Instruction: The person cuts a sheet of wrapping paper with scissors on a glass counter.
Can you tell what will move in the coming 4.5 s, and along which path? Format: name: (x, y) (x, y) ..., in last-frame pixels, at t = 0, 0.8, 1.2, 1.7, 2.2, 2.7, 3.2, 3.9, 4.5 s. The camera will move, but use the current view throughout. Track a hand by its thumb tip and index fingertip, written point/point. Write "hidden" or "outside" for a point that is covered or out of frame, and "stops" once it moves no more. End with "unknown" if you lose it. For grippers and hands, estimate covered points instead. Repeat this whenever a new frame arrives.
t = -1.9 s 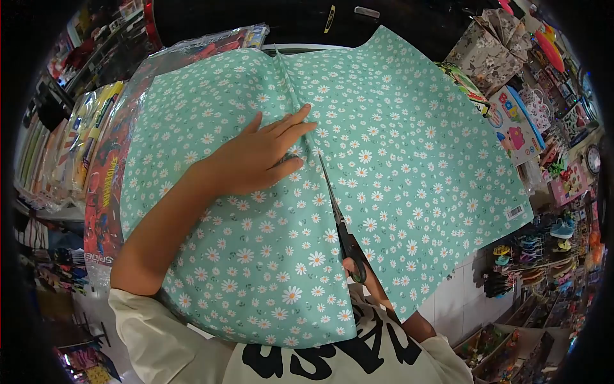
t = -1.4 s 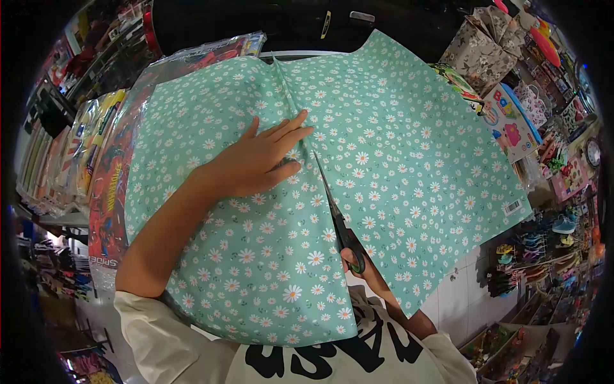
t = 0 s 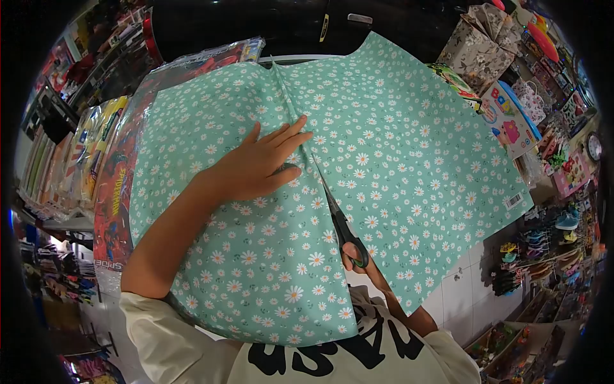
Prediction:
black-handled scissors: (338, 217) (352, 266) (418, 294) (394, 236) (355, 222) (337, 200) (348, 206) (340, 202) (339, 204)
mint green daisy-print wrapping paper: hidden (319, 169) (324, 175) (316, 170) (319, 172) (312, 172) (320, 174) (315, 179) (314, 181)
right hand: (337, 250)/(341, 242) (377, 303)/(361, 297) (449, 341)/(435, 318) (433, 271)/(414, 267) (391, 216)/(376, 249) (363, 207)/(349, 216) (382, 222)/(352, 221) (357, 239)/(341, 225) (347, 236)/(339, 227)

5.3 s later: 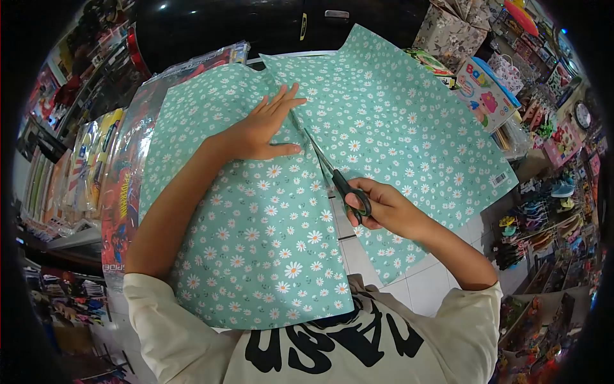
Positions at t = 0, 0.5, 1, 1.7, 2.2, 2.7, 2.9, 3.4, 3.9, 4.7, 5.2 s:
black-handled scissors: (334, 173) (334, 171) (333, 167) (331, 162) (334, 159) (331, 157) (331, 157) (325, 151) stops
right hand: (346, 197)/(338, 200) (345, 195)/(339, 200) (345, 190)/(342, 197) (343, 184)/(338, 187) (346, 181)/(340, 184) (343, 178)/(337, 182) (343, 177)/(337, 183) (338, 167)/(328, 174) (333, 165)/(325, 175) (332, 170)/(328, 175) (333, 171)/(328, 176)

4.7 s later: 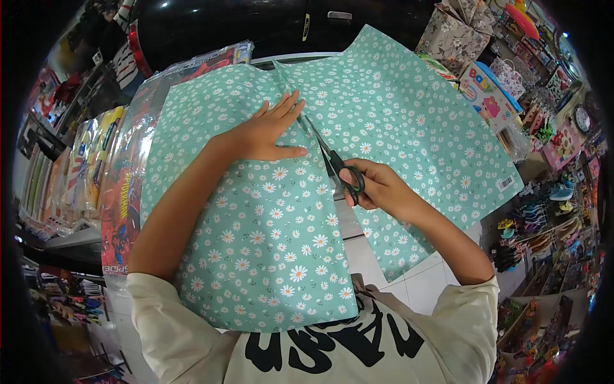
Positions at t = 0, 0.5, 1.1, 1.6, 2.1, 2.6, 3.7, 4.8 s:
black-handled scissors: (331, 154) (332, 154) (333, 155) (330, 148) (326, 143) (325, 144) (322, 140) (322, 128)
right hand: (341, 173)/(334, 178) (342, 174)/(335, 178) (343, 175)/(337, 181) (341, 165)/(334, 173) (337, 159)/(328, 170) (337, 159)/(327, 170) (330, 155)/(324, 164) (330, 139)/(327, 155)

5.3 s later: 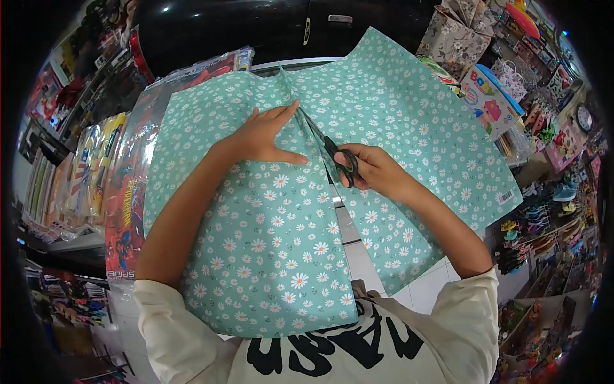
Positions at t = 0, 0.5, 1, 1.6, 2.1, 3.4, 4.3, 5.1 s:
black-handled scissors: (326, 141) (324, 140) (323, 140) (319, 138) (316, 138) (317, 128) (314, 125) (303, 127)
right hand: (334, 155)/(329, 165) (337, 153)/(326, 162) (335, 154)/(325, 167) (325, 149)/(319, 161) (318, 151)/(317, 164) (321, 133)/(328, 161) (318, 122)/(330, 159) (310, 131)/(328, 156)

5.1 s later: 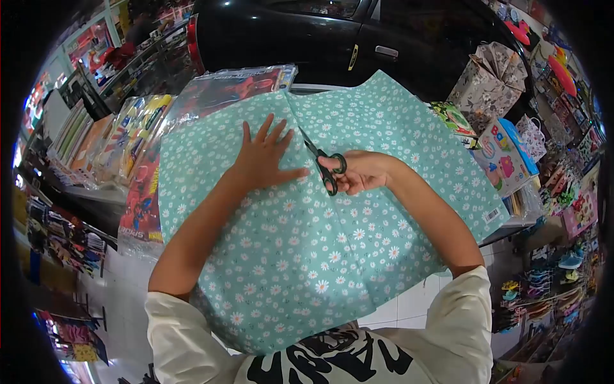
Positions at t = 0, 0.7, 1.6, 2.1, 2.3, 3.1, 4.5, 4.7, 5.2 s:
black-handled scissors: (316, 153) (315, 153) (316, 160) (317, 160) (316, 159) (313, 151) (311, 147) (311, 145) (309, 142)
right hand: (320, 157)/(332, 182) (318, 156)/(330, 181) (317, 167)/(320, 178) (315, 171)/(320, 179) (315, 170)/(320, 178) (309, 157)/(318, 179) (308, 152)/(315, 172) (307, 151)/(314, 171) (305, 148)/(312, 167)

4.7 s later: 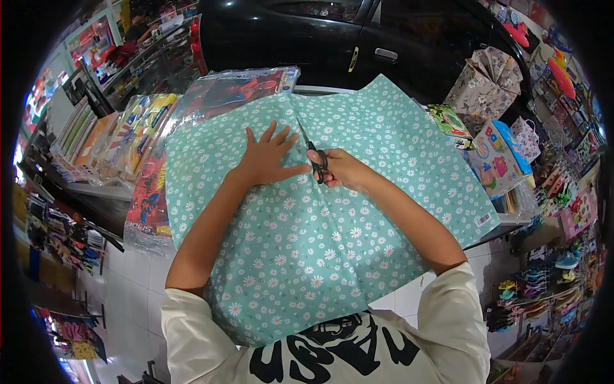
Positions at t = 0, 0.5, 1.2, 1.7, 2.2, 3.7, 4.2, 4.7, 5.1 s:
black-handled scissors: (311, 146) (309, 143) (308, 137) (307, 136) (306, 132) (306, 127) stops
right hand: (307, 151)/(314, 170) (306, 149)/(312, 166) (305, 144)/(313, 162) (304, 140)/(314, 158) (303, 139)/(310, 153) (303, 133)/(310, 148) (303, 132)/(306, 146) stops

